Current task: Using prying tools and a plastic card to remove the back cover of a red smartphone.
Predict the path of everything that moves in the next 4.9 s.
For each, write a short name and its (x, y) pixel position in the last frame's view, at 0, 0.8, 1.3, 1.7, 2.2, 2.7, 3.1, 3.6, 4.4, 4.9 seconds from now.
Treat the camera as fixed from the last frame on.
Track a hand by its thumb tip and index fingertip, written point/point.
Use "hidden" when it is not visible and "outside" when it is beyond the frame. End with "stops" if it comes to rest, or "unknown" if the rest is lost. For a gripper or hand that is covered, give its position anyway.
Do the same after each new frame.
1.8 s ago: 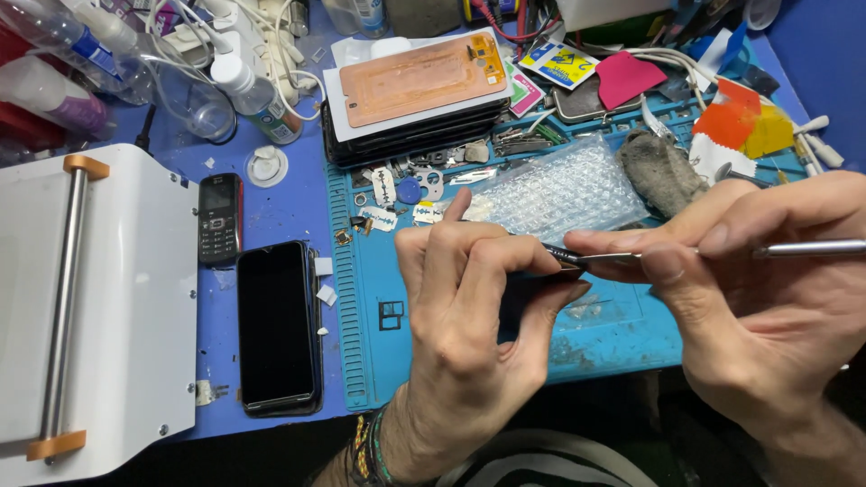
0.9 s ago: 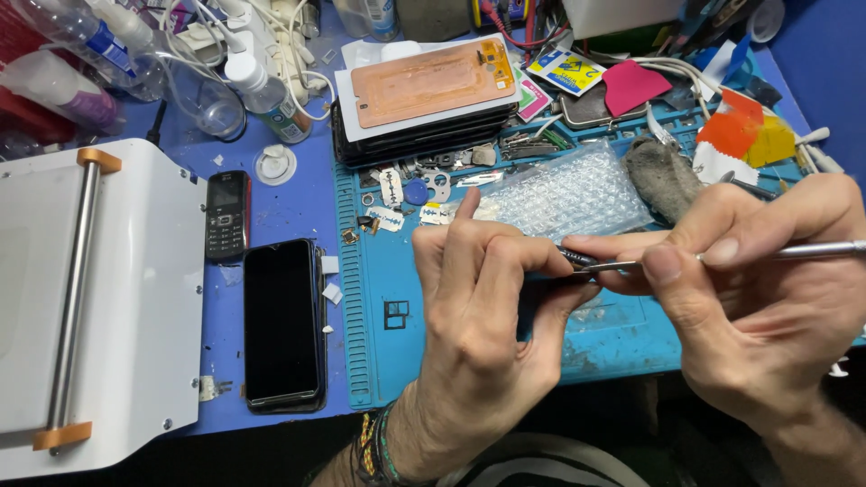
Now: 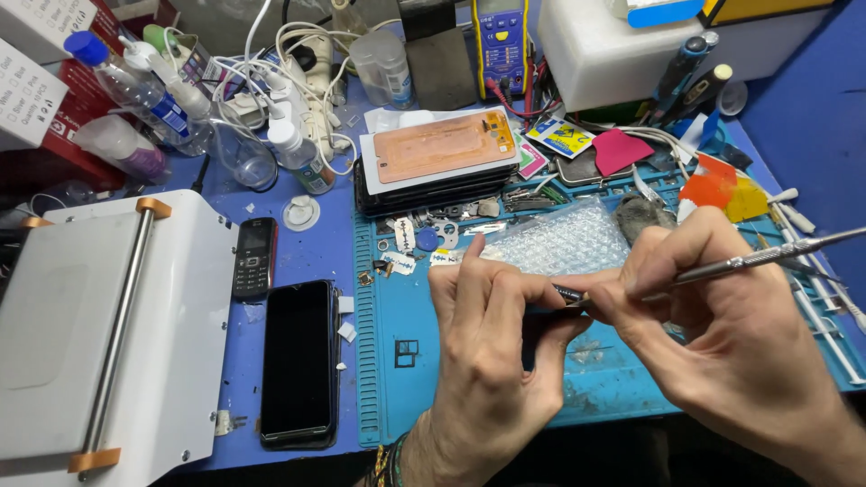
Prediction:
red smartphone: (544, 319) (546, 310) (552, 314) (555, 316) (561, 320) (570, 310) (569, 313) (566, 312) (559, 309) (552, 315)
metal prying tool: (737, 264) (798, 276) (744, 289) (747, 288) (760, 292) (768, 297) (752, 286) (737, 273) (730, 257) (734, 265)
left hand: (572, 321)/(561, 302) (579, 313)/(569, 296) (580, 316)/(572, 299) (577, 322)/(571, 306) (587, 330)/(581, 304) (595, 330)/(577, 289) (586, 322)/(572, 300) (579, 321)/(569, 300) (582, 322)/(562, 303) (577, 319)/(558, 300)
right hand: (605, 314)/(654, 289) (705, 278)/(770, 252) (630, 307)/(696, 280) (638, 309)/(705, 283) (640, 306)/(699, 300) (661, 300)/(721, 274) (617, 308)/(678, 287) (622, 325)/(642, 282) (614, 304)/(628, 277) (646, 278)/(713, 247)

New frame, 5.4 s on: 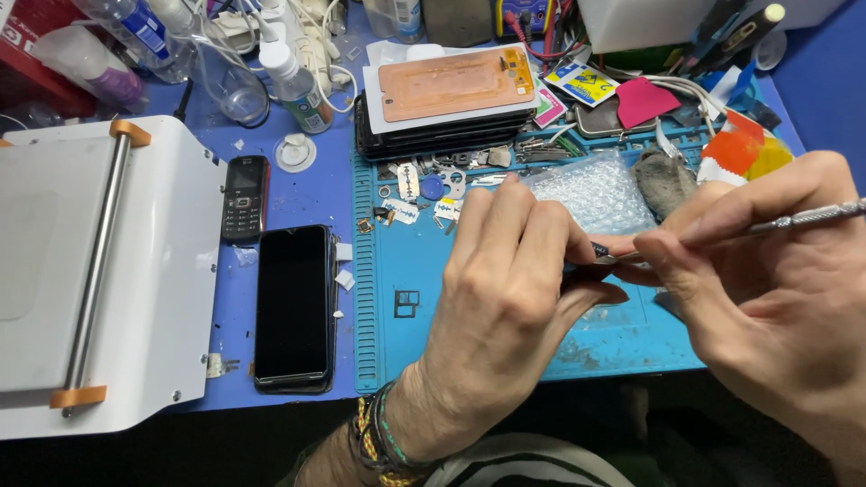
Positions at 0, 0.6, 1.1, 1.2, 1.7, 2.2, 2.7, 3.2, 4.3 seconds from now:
red smartphone: (582, 268) (584, 276) (587, 271) (587, 272) (587, 264) (604, 272) (598, 276) (598, 280) (593, 272)
metal prying tool: (771, 225) (776, 215) (803, 212) (803, 217) (805, 207) (795, 215) (789, 218) (783, 222) (787, 206)
left hand: (612, 283)/(583, 251) (601, 288)/(586, 260) (614, 299)/(583, 261) (610, 299)/(588, 254) (615, 294)/(592, 243) (618, 297)/(631, 243) (612, 296)/(618, 257) (612, 296)/(615, 261) (610, 294)/(592, 254)
right hand: (646, 251)/(721, 210) (654, 245)/(720, 224) (670, 241)/(728, 241) (669, 238)/(734, 228) (668, 232)/(740, 202) (672, 248)/(745, 193) (653, 257)/(722, 228) (640, 271)/(693, 254) (668, 241)/(741, 212)

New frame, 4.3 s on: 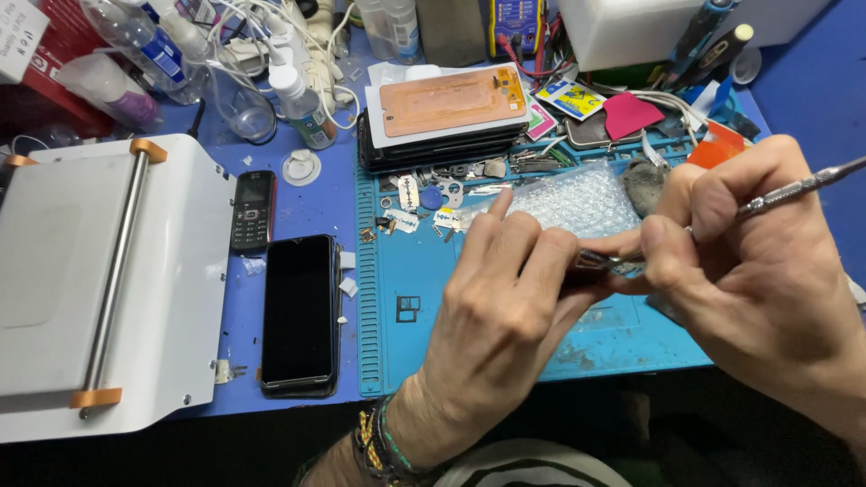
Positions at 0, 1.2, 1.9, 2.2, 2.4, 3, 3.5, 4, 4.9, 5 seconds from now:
red smartphone: (582, 271) (548, 271) (560, 278) (545, 290) (558, 323) (586, 318) (584, 320) (579, 318) (582, 309) (574, 303)
metal prying tool: (758, 204) (753, 231) (749, 225) (727, 348) (758, 413) (743, 387) (789, 385) (759, 401) (775, 392) (794, 388)
left hand: (598, 291)/(579, 252) (587, 289)/(554, 272) (590, 298)/(559, 281) (585, 300)/(575, 306) (603, 314)/(596, 346) (637, 326)/(626, 350) (645, 330)/(636, 354) (649, 330)/(641, 354) (652, 320)/(645, 345) (651, 320)/(645, 342)
right hand: (652, 240)/(716, 211) (653, 249)/(661, 253) (646, 247)/(705, 224) (718, 341)/(664, 330) (752, 407)/(685, 381) (705, 395)/(750, 379) (776, 374)/(727, 374) (728, 404)/(760, 412) (736, 357)/(733, 378) (740, 357)/(717, 372)

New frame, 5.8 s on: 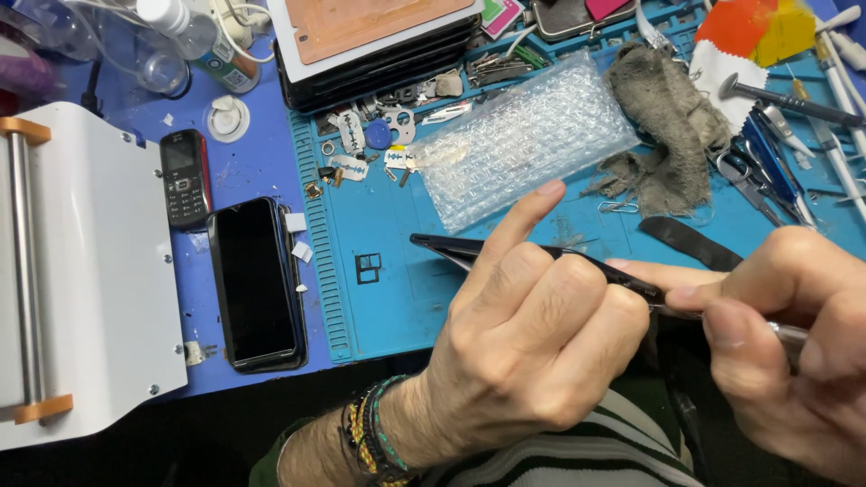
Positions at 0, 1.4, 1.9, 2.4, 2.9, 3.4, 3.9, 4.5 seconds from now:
red smartphone: (544, 257) (566, 227) (563, 228) (571, 234) (575, 225) (551, 203) (553, 223) (557, 234)
metal prying tool: (792, 334) outside outside (846, 170) (846, 178) (843, 177) (840, 176) outside
left hand: (632, 281)/(615, 309) (590, 259)/(597, 185) (599, 240)/(558, 221) (603, 241)/(569, 226) (608, 242)/(569, 230) (602, 267)/(589, 193) (585, 254)/(569, 224) (584, 253)/(555, 231)
right hand: (728, 323)/(794, 340) (669, 179)/(745, 111) (761, 172)/(843, 154) (718, 194)/(809, 157) (728, 189)/(809, 179) (685, 197)/(769, 185) (684, 193)/(756, 190) outside

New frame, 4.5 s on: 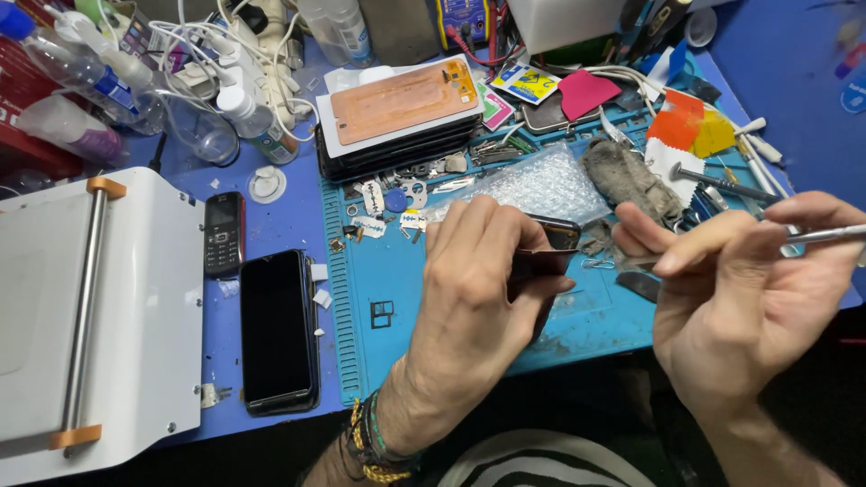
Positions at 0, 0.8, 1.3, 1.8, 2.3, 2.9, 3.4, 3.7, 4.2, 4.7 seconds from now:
metal prying tool: (792, 238) (663, 301) (778, 247) (725, 257) (702, 275) (703, 289) (694, 324) (732, 273) (733, 293) (723, 286)
left hand: (563, 281)/(540, 258) (567, 286)/(548, 257) (566, 292)/(540, 273) (566, 278)/(521, 263) (569, 277)/(554, 273) (574, 276)/(547, 276) (569, 279)/(547, 277) (574, 283)/(544, 280) (581, 290)/(551, 265) (577, 302)/(547, 278)
right hand: (755, 233)/(773, 207) (613, 302)/(606, 279) (750, 251)/(756, 238) (640, 264)/(686, 242) (616, 283)/(663, 272) (624, 291)/(667, 279) (596, 310)/(643, 295) (718, 268)/(705, 272) (653, 299)/(693, 278) (620, 301)/(651, 281)

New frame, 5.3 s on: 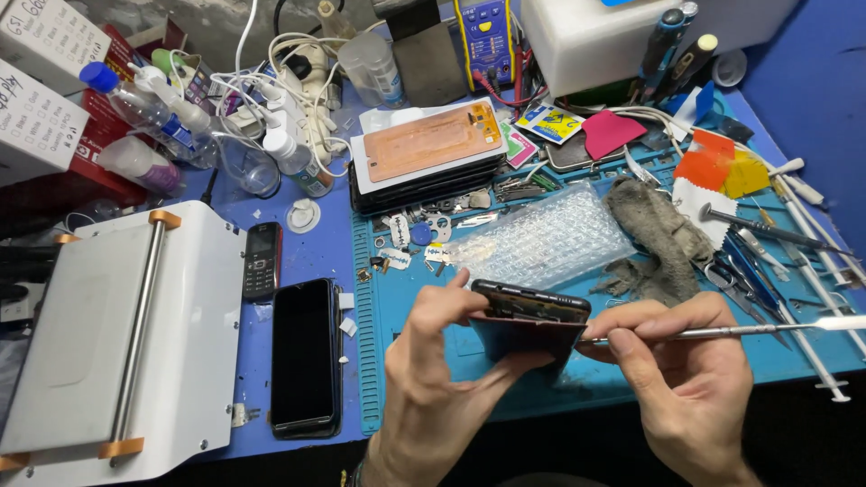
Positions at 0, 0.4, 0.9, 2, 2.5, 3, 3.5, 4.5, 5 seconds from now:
red smartphone: (528, 330) (526, 320) (525, 308) (532, 317) (530, 320) (522, 325) (484, 329) (476, 332) (484, 335)
metal prying tool: (717, 333) (713, 321) (694, 307) (712, 315) (711, 308) (709, 301) (649, 291) (570, 302) (565, 270)
left hand: (541, 350)/(486, 304) (549, 356)/(458, 297) (561, 347)/(475, 293) (574, 347)/(490, 298) (556, 341)/(513, 300) (565, 338)/(589, 326) (521, 338)/(502, 331) (488, 343)/(440, 319) (498, 348)/(455, 314)
right hand: (616, 347)/(656, 328) (611, 336)/(649, 320) (613, 319)/(648, 303) (611, 333)/(654, 314) (604, 342)/(639, 320) (601, 340)/(632, 317) (556, 333)/(580, 310) (508, 326)/(525, 299) (513, 315)/(527, 293)

